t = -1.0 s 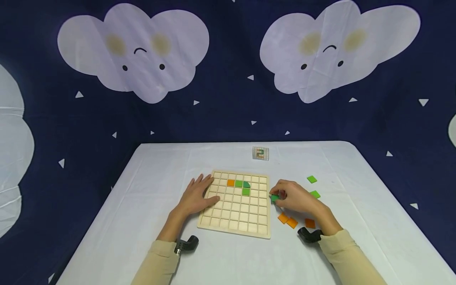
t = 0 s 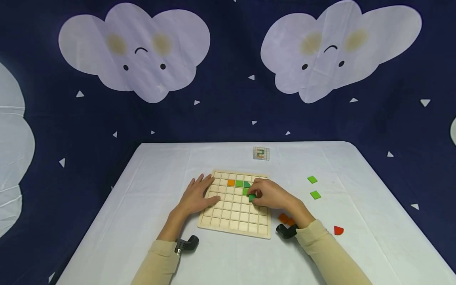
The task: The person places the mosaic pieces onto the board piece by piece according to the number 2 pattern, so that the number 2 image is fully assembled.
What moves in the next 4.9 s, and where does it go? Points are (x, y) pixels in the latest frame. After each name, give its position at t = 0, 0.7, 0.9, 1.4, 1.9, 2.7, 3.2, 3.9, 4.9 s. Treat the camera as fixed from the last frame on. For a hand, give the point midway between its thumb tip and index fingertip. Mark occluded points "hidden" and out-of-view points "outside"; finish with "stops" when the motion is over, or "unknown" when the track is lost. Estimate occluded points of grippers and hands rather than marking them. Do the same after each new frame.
light green square tile: (315, 195) (315, 195) (315, 195) (315, 195) (315, 195) hidden hidden (315, 195) (304, 194)
right hand: (250, 199) (244, 201) (244, 200) (245, 199) (262, 193) (286, 191) (302, 190) (317, 194) (305, 195)

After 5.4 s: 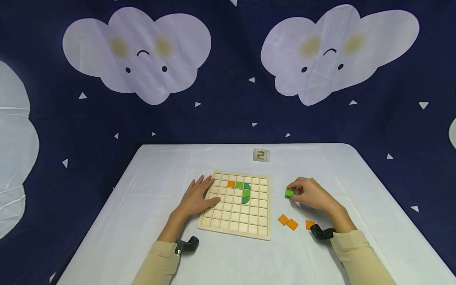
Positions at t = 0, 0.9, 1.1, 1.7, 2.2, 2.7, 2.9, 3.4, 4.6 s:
light green square tile: (289, 193) (275, 193) (272, 192) (261, 191) (248, 193) (240, 196) (238, 198) stops
right hand: (290, 193) (276, 193) (272, 193) (261, 192) (249, 194) (240, 198) (237, 200) (237, 201) (265, 192)

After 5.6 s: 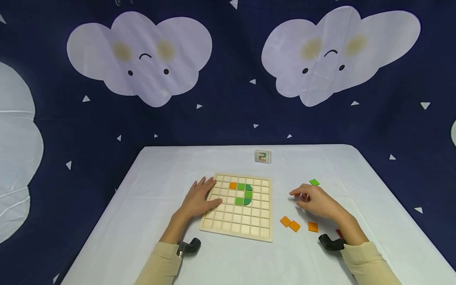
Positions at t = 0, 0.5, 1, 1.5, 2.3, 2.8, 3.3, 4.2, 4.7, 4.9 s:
red quarter-circle tile: (339, 234) (339, 234) (339, 234) (339, 234) (340, 240) (330, 244) (320, 246) (305, 238) (297, 229) (291, 224)
orange square tile: (313, 226) (313, 226) (313, 226) (313, 226) (313, 226) (313, 226) (310, 228) (300, 224) stops
right hand: (295, 200) (307, 204) (320, 210) (330, 216) (337, 230) (331, 235) (322, 239) (304, 239) (297, 231) (293, 226)

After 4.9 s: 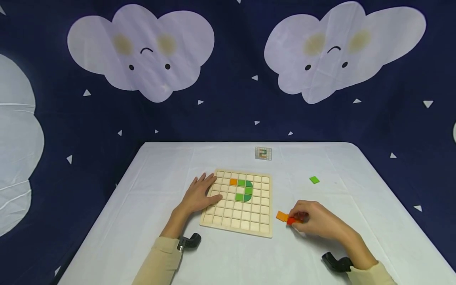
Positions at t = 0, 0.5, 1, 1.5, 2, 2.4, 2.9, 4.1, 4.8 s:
red quarter-circle tile: (291, 221) (277, 209) (267, 202) (254, 196) (243, 194) (234, 193) (231, 196) stops
right hand: (292, 223) (279, 211) (269, 205) (255, 199) (244, 197) (235, 196) (232, 198) (248, 187) (275, 182)

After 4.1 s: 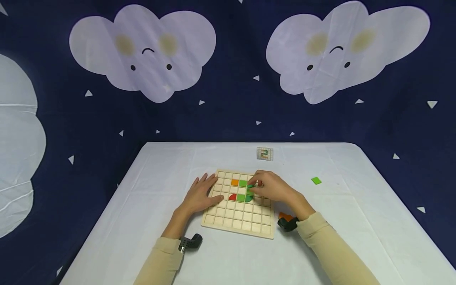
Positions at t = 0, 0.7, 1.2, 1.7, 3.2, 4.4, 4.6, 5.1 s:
light green square tile: (316, 180) (316, 180) hidden hidden (314, 182) (286, 182) (280, 184) (263, 190)
right hand: (250, 188) (277, 183) (289, 180) (302, 176) (313, 180) (283, 181) (277, 184) (259, 190)

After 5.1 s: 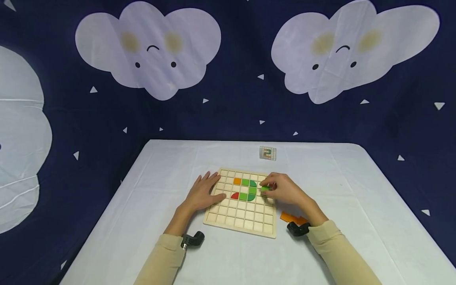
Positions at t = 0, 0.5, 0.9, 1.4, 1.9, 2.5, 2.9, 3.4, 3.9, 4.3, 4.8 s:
light green square tile: (265, 189) (252, 195) (244, 197) (234, 203) stops
right hand: (262, 190) (250, 196) (240, 199) (232, 205) (230, 205) (235, 201) (245, 198) (260, 197) (272, 199) (284, 202) (286, 216)

